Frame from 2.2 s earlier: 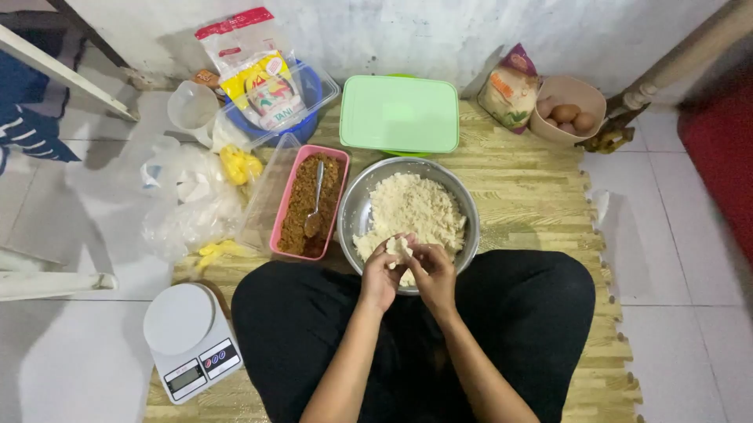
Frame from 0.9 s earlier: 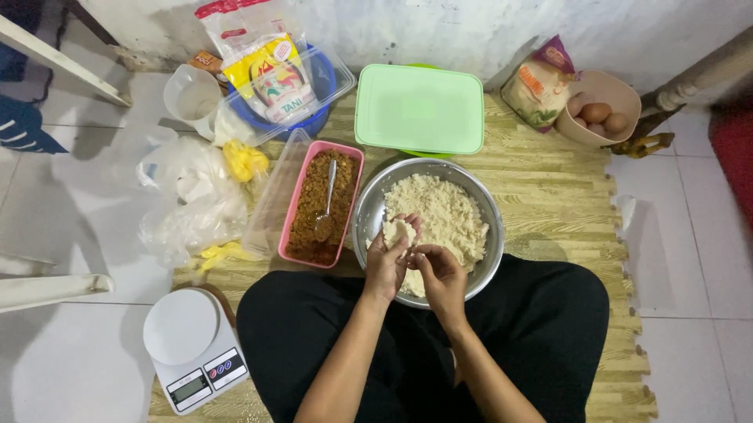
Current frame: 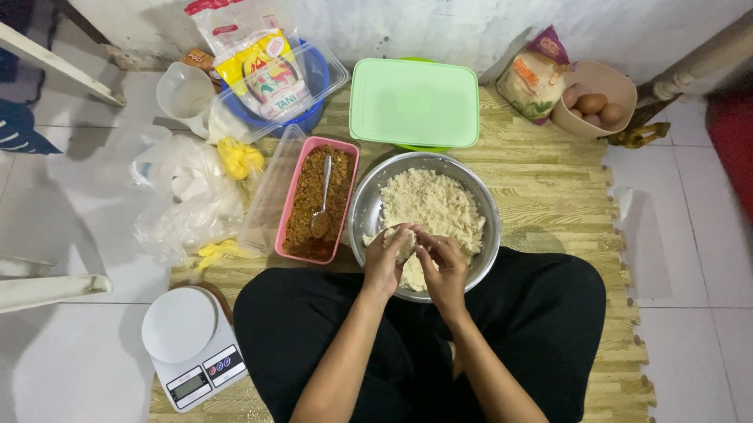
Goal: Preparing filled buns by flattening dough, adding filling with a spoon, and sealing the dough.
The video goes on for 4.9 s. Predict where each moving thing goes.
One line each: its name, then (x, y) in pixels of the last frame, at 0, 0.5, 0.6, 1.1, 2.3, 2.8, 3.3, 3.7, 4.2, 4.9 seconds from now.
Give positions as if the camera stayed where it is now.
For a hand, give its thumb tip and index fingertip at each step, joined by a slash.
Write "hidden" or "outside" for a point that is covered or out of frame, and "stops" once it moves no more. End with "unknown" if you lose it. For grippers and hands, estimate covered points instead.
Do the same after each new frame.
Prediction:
left hand: (404, 229)/(403, 224) (402, 227)/(411, 221) (404, 224)/(411, 218) (416, 236)/(409, 220) (408, 235)/(396, 221) (399, 226)/(400, 210) (361, 243)/(413, 228) (380, 234)/(395, 209) (381, 225)/(400, 209) (379, 227)/(402, 215)
right hand: (416, 247)/(420, 236) (425, 244)/(428, 230) (427, 244)/(429, 230) (421, 248)/(424, 236) (433, 248)/(430, 247) (406, 256)/(418, 236) (406, 263)/(421, 250) (409, 244)/(426, 223) stops

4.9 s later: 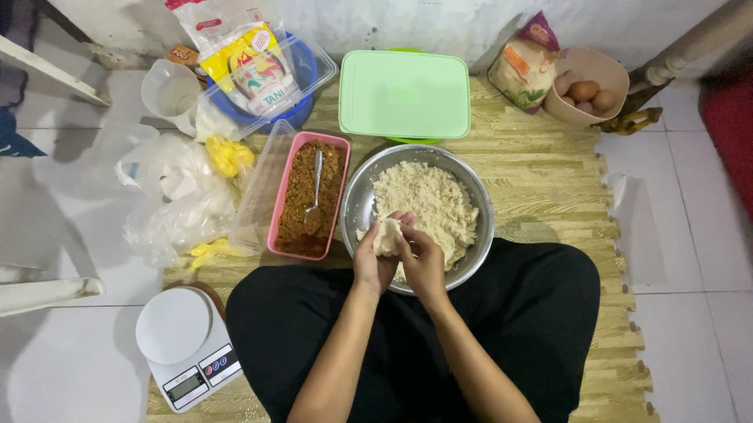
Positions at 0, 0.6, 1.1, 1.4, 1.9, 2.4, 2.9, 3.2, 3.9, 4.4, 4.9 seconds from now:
piece of white dough: (388, 237) (396, 241) (404, 237) (410, 246) (415, 259) (417, 258) (388, 233) (388, 230) (382, 230) (389, 230) (390, 229)
left hand: (373, 223)/(396, 211) (382, 227)/(401, 223) (412, 247)/(414, 225) (407, 238)/(414, 227) (409, 238)/(423, 238) (420, 242)/(426, 239) (405, 239)/(397, 214) (400, 242)/(393, 206) (391, 233)/(388, 205) (355, 227)/(391, 203) (352, 227)/(389, 203)
right hand: (398, 238)/(402, 230) (407, 232)/(411, 228) (419, 235)/(421, 223) (423, 233)/(425, 221) (415, 245)/(417, 242) (425, 240)/(418, 234) (421, 260)/(419, 244) (409, 279)/(411, 273) (425, 251)/(426, 245) (399, 259)/(399, 249) (389, 254)/(381, 253)

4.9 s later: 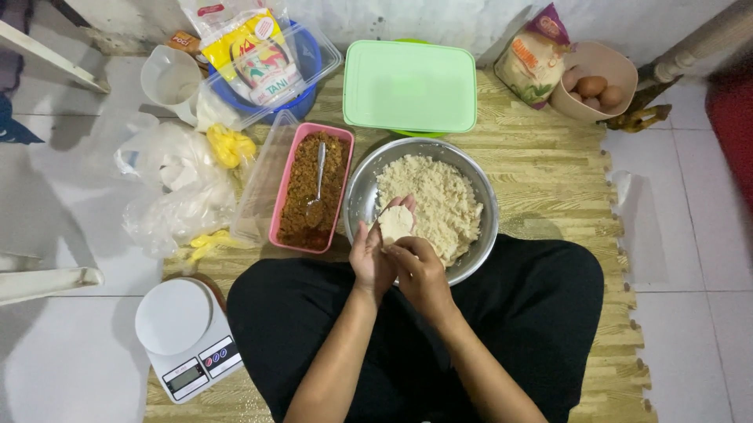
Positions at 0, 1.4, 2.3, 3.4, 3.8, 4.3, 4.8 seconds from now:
left hand: (357, 221)/(394, 197) (375, 219)/(404, 201) (387, 242)/(402, 198) (360, 220)/(399, 200) (402, 243)/(398, 200) (405, 239)/(401, 202) (404, 231)/(401, 211)
right hand: (394, 249)/(387, 248) (394, 242)/(393, 240) (401, 254)/(406, 243) (406, 257)/(384, 260) (428, 252)/(402, 240) (409, 247)/(418, 240) (420, 241)/(423, 240)

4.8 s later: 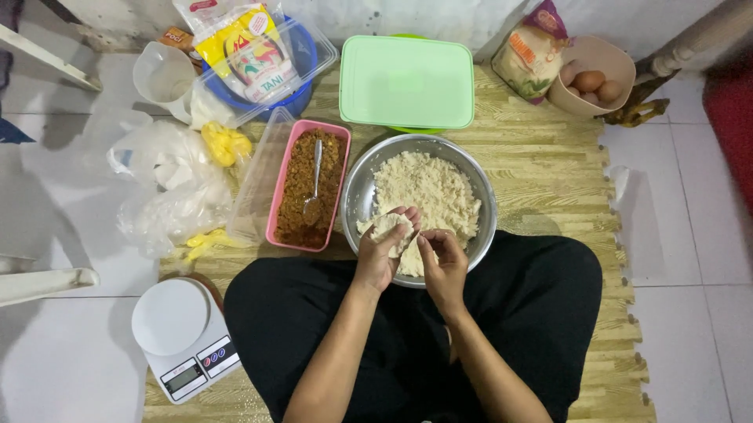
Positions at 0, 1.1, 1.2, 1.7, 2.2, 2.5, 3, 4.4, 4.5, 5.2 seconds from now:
piece of white dough: (392, 230) (416, 257) (417, 256) (415, 262) (419, 250) (414, 243) (411, 243) (398, 228) (399, 230) (409, 235)
left hand: (403, 228)/(400, 208) (387, 218)/(426, 240) (384, 215)/(427, 236) (392, 216)/(429, 242) (412, 230)/(425, 230) (417, 225)/(425, 220) (424, 236)/(426, 227) (412, 241)/(404, 205) (413, 244)/(406, 208) (415, 248)/(416, 210)
right hand: (419, 237)/(422, 237) (440, 223)/(411, 229) (434, 225)/(408, 230) (409, 249)/(409, 244) (444, 225)/(430, 221) (414, 252)/(424, 218) (422, 236)/(424, 226) (408, 250)/(425, 225) (408, 248)/(425, 228) (417, 240)/(427, 233)

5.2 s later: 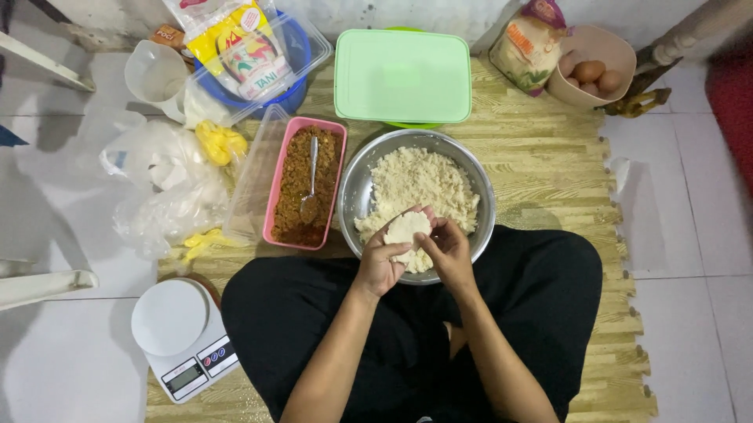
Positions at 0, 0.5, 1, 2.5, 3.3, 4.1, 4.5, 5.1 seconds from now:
piece of white dough: (407, 231) (395, 226) (394, 225) (403, 232) (395, 228) (400, 227) (397, 228) (390, 233)
left hand: (413, 245)/(413, 206) (344, 220)/(399, 197) (341, 222)/(397, 196) (381, 223)/(402, 213) (364, 210)/(393, 196) (400, 229)/(405, 201) (409, 230)/(403, 204) (396, 224)/(395, 210)
right hand: (415, 237)/(425, 229) (393, 269)/(397, 236) (379, 255)/(396, 228) (392, 263)/(400, 234) (394, 268)/(390, 248) (440, 236)/(433, 215) (444, 232)/(435, 216) (444, 231)/(434, 219)

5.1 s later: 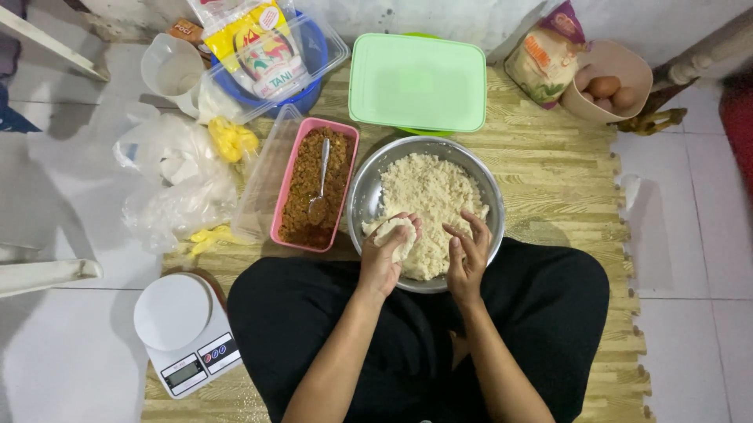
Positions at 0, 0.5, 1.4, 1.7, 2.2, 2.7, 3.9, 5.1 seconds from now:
piece of white dough: (398, 236) (405, 231) (413, 238) (415, 241) (414, 236) (364, 214) (268, 199) (265, 196)
left hand: (404, 228)/(403, 214) (415, 245)/(411, 208) (401, 227)/(417, 211) (405, 228)/(422, 213) (421, 240)/(421, 212) (376, 218)/(371, 189) (250, 186)/(262, 169) (241, 186)/(254, 166)
right hand: (452, 237)/(442, 224) (419, 244)/(435, 217) (417, 240)/(442, 213) (424, 236)/(448, 212) (419, 240)/(449, 211) (434, 242)/(443, 224) (330, 153)/(336, 138) (361, 177)/(358, 170)

